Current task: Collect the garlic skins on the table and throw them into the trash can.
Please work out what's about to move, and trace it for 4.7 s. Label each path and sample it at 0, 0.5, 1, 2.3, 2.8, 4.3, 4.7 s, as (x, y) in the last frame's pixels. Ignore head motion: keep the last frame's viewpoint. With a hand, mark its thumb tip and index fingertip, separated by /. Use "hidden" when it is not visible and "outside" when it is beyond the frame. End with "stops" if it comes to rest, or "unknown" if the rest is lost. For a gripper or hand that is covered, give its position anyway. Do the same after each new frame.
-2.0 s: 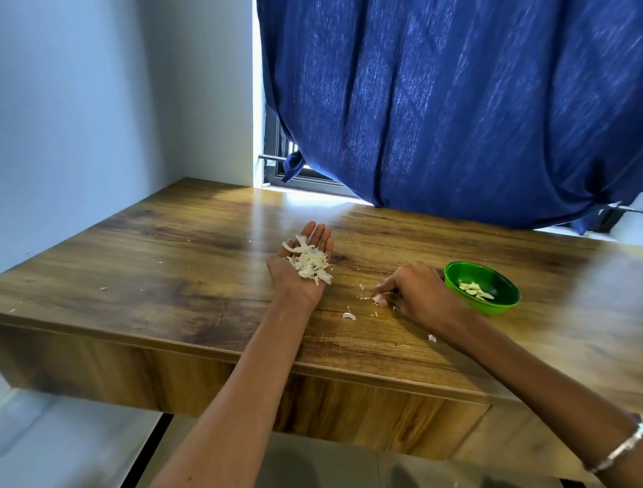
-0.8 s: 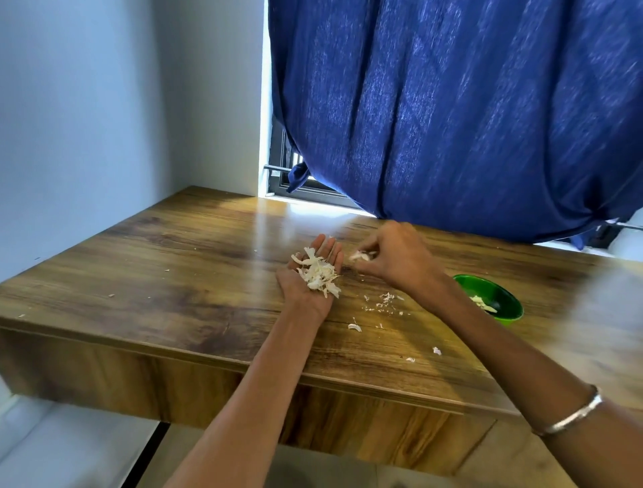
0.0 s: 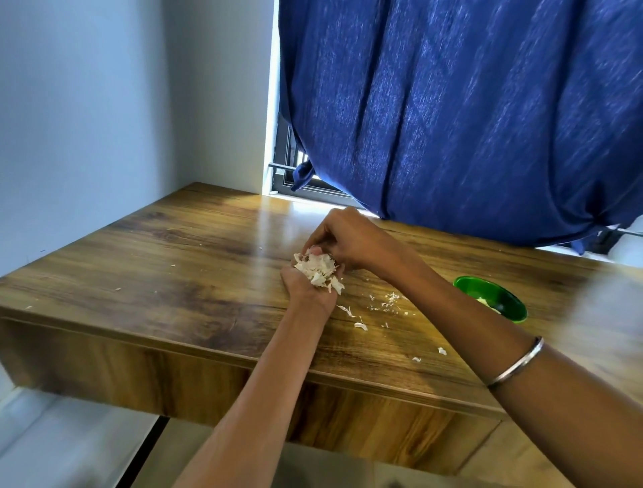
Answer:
pile of white garlic skins: (318, 271) (315, 267) (313, 266) (303, 263) stops
left hand: (305, 259)/(314, 248) (307, 253)/(318, 241) (309, 251)/(323, 237) (298, 247)/(311, 234) (293, 246)/(307, 232) (293, 248)/(308, 235) (296, 250)/(311, 236)
right hand: (317, 252)/(303, 249) (324, 243)/(311, 244) (369, 247)/(358, 242) (364, 267)/(353, 264) (329, 275)/(321, 278) (381, 302)/(362, 293) (369, 292)/(383, 284)

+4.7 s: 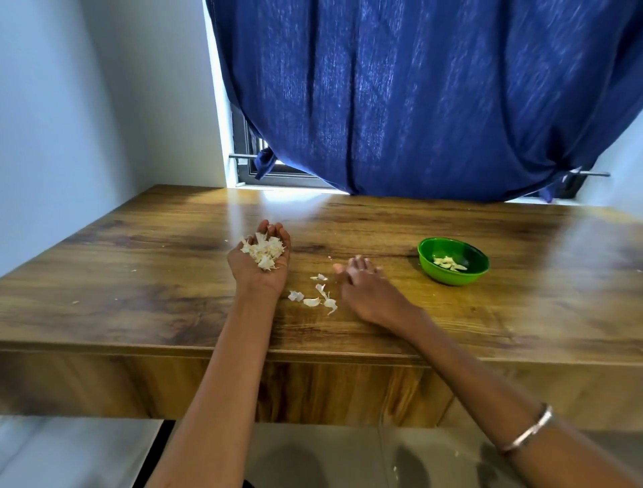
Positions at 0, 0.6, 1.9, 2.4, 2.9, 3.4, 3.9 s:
right hand: (333, 267)/(350, 258) (346, 292)/(372, 278) (289, 293)/(319, 243) (333, 233)/(333, 218) (334, 252)/(322, 247) (347, 264)/(323, 262) (344, 284)/(328, 277)

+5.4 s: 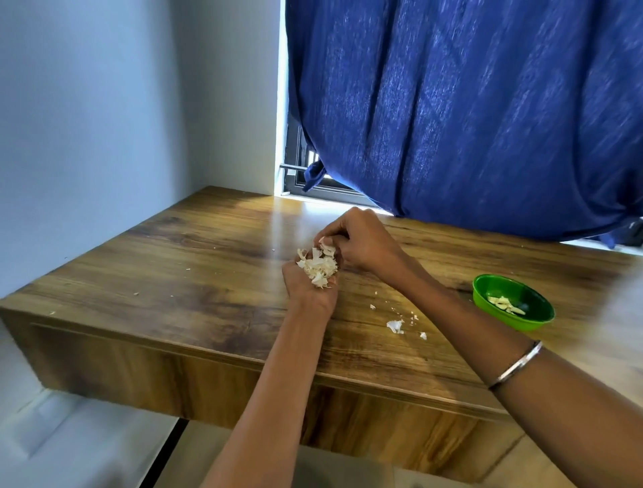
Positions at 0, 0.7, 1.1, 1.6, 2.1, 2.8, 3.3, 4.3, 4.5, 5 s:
right hand: (329, 242)/(317, 240) (333, 244)/(319, 242) (330, 244)/(320, 238) (337, 240)/(329, 230) (405, 279)/(389, 278) (435, 315)/(412, 301) (403, 333)/(403, 307) (360, 305)/(342, 297) (390, 307)/(375, 300) (413, 333)/(393, 319)

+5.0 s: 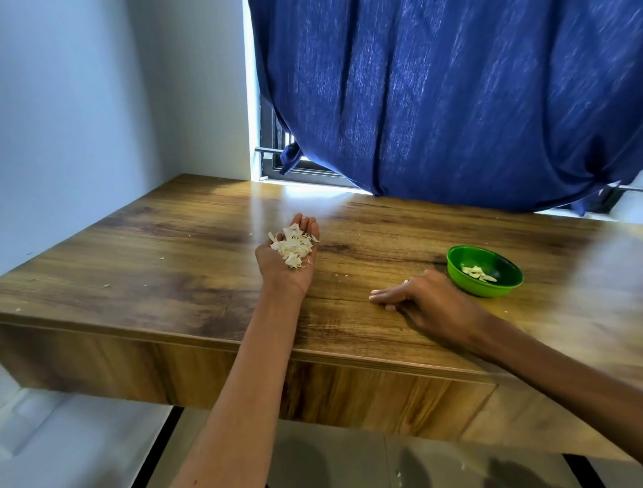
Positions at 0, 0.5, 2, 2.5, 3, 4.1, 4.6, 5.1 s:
pile of white garlic skins: (293, 246) (294, 246) (336, 272) (354, 265) (374, 261) (443, 97) (540, 104) outside
left hand: (281, 234)/(304, 216) (283, 235)/(306, 217) (323, 259)/(344, 240) (344, 250)/(369, 232) (368, 246)/(392, 228) (453, 32)/(474, 7) (567, 22)/outside outside
right hand: (389, 305)/(370, 294) (402, 308)/(388, 312) (338, 258)/(338, 245) (369, 245)/(357, 236) (393, 237)/(382, 230) outside outside outside

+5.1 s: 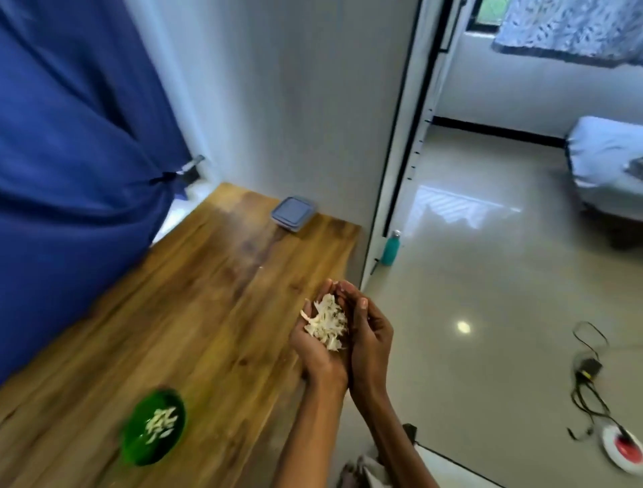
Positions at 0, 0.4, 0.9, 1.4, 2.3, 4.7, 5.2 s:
pile of white garlic skins: (327, 322) (357, 348) (332, 373) (331, 357) stops
left hand: (312, 306)/(334, 283) (353, 325)/(363, 316) (323, 362)/(334, 354) (319, 355)/(327, 359) (325, 346)/(330, 350) unknown
right hand: (358, 300)/(343, 290) (382, 324)/(370, 317) (344, 362)/(339, 356) (344, 365)/(345, 360) (340, 365)/(336, 357) unknown

